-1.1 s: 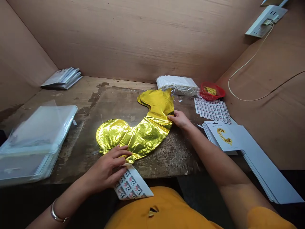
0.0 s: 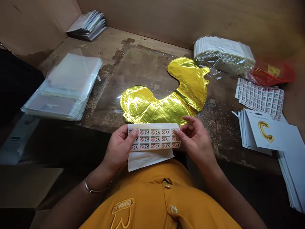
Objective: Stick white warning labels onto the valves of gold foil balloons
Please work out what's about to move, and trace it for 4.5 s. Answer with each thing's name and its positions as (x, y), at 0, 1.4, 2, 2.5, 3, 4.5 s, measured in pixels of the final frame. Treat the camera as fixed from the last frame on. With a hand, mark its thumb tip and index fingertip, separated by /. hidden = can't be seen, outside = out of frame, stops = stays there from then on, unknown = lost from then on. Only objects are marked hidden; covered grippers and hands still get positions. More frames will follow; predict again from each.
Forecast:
white warning label sheet: (152, 144) (155, 148) (153, 150) (155, 149) (157, 154) (146, 164)
left hand: (140, 129)/(142, 128) (143, 142)/(140, 145) (142, 141)/(138, 144) (147, 147)/(143, 131) (158, 147)/(155, 147) (157, 147)/(154, 151)
right hand: (173, 132)/(180, 119) (172, 142)/(173, 143) (170, 144)/(170, 145) (172, 144)/(171, 147) (166, 148)/(164, 151) (164, 147)/(161, 145)

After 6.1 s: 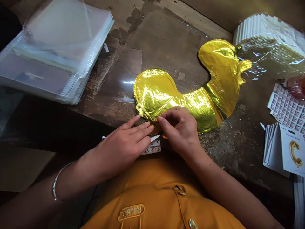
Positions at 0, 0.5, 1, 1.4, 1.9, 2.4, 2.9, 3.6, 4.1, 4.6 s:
white warning label sheet: (152, 146) (152, 147) (153, 147) (151, 147) (151, 145) (158, 146) (154, 149) (156, 148) (157, 164) (142, 171)
gold foil C balloon: (223, 73) (223, 73) (223, 73) (223, 73) (223, 73) (223, 73) (223, 73) (226, 81) (225, 74) (225, 74)
gold foil C balloon: (168, 101) (168, 101) (168, 101) (168, 101) (170, 101) (170, 96) (172, 97) (226, 76) stops
left hand: (146, 142)/(149, 143) (146, 142)/(148, 143) (146, 141)/(148, 143) (144, 146)/(143, 148) (144, 139)/(143, 140) (153, 139)/(151, 141) (156, 140)/(153, 140) (154, 138)/(154, 141) (166, 155)/(161, 155) (159, 154)/(155, 156)
right hand: (161, 117)/(162, 121) (160, 118)/(161, 122) (161, 124)/(158, 120) (160, 134)/(154, 125) (164, 122)/(164, 124) (163, 115)/(169, 122) (166, 121)/(165, 116) (260, 77)/(259, 75) (171, 156)/(171, 157) (170, 153)/(168, 143)

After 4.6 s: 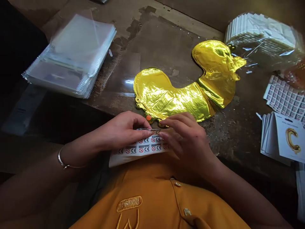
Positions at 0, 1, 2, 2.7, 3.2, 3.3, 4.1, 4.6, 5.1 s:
white warning label sheet: (140, 147) (137, 149) (153, 131) (153, 131) (153, 131) (153, 131) (152, 130) (151, 130) (156, 131)
gold foil C balloon: (167, 100) (167, 100) (167, 100) (167, 100) (167, 100) (167, 100) (167, 100) (167, 100) (167, 93)
small warning label: (155, 132) (154, 132) (159, 110) (154, 109) (153, 110) (153, 110) hidden hidden hidden
left hand: (154, 134)/(152, 137) (154, 134)/(150, 138) (144, 127)/(147, 129) (145, 126)/(146, 129) (145, 126)/(146, 129) (145, 127)/(146, 129) (145, 126)/(148, 128) (140, 127)/(141, 130) (146, 124)/(146, 126)
right hand: (163, 132)/(161, 125) (159, 137)/(157, 132) (161, 107)/(161, 110) (158, 108)/(158, 110) (158, 108)/(158, 111) (158, 108)/(158, 111) (156, 113)/(152, 112) (160, 119)/(155, 113) (161, 101)/(165, 113)

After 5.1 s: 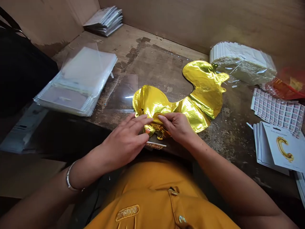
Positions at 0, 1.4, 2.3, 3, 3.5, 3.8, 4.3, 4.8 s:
white warning label sheet: (153, 146) (155, 147) (147, 153) (141, 156) (141, 154) (141, 155) (142, 154) (152, 146)
gold foil C balloon: (163, 108) hidden (204, 85) stops
small warning label: hidden hidden (152, 144) (152, 143) (152, 143) (153, 142) (152, 143) (154, 126)
left hand: (145, 139)/(144, 141) (148, 139)/(148, 142) (150, 146)/(147, 148) (152, 146)/(148, 150) (151, 145)/(147, 149) (151, 145)/(147, 149) (150, 145)/(146, 149) (144, 142)/(146, 144)

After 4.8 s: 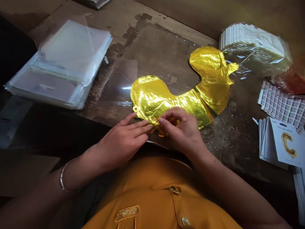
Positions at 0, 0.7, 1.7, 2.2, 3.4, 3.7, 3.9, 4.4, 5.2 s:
white warning label sheet: (155, 144) (155, 143) (155, 145) (150, 143) (158, 148) (157, 149) (157, 148) (155, 149) (150, 149)
gold foil C balloon: (162, 102) (162, 102) (162, 102) (162, 102) (166, 97) (198, 82) (216, 73) (213, 74) (213, 74)
left hand: (145, 139)/(147, 141) (144, 138)/(146, 141) (145, 137)/(149, 138) (136, 140)/(139, 141) (151, 135)/(150, 137) (148, 134)/(146, 137) (148, 133)/(147, 136) (156, 144)/(152, 142) (152, 134)/(149, 147)
right hand: (161, 117)/(162, 121) (157, 118)/(157, 122) (167, 112)/(163, 108) (157, 126)/(153, 123) (165, 120)/(162, 118) unknown

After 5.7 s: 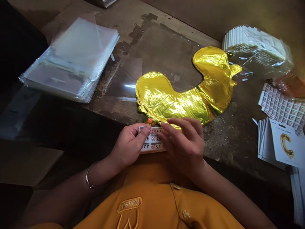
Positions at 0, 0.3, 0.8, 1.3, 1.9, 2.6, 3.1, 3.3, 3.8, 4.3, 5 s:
white warning label sheet: (152, 140) (152, 140) (151, 141) (156, 139) (155, 138) (155, 138) (153, 138) (156, 137) (160, 140) (159, 139) (164, 135)
gold foil C balloon: (168, 102) (168, 102) (168, 102) (168, 102) (168, 102) (168, 102) (168, 102) (167, 99) (168, 93) (172, 101) (231, 68)
small warning label: (156, 130) (156, 131) (160, 134) (157, 114) (154, 113) (153, 112) hidden hidden hidden hidden hidden
left hand: (155, 126)/(152, 139) (155, 125)/(152, 138) (152, 128)/(153, 137) (149, 131)/(152, 129) (149, 131)/(153, 129) (150, 130)/(153, 129) (143, 132)/(148, 130) (143, 129)/(148, 127) (158, 128)/(157, 127) (155, 127)/(157, 127) (156, 122)/(156, 128)
right hand: (163, 134)/(161, 126) (164, 136)/(159, 133) (168, 134)/(164, 135) (159, 111)/(160, 115) (157, 112)/(158, 116) (160, 109)/(165, 103) (158, 123)/(152, 116) (159, 117)/(157, 119) (163, 108)/(165, 113) (187, 98)/(186, 102) (180, 129)/(180, 120)

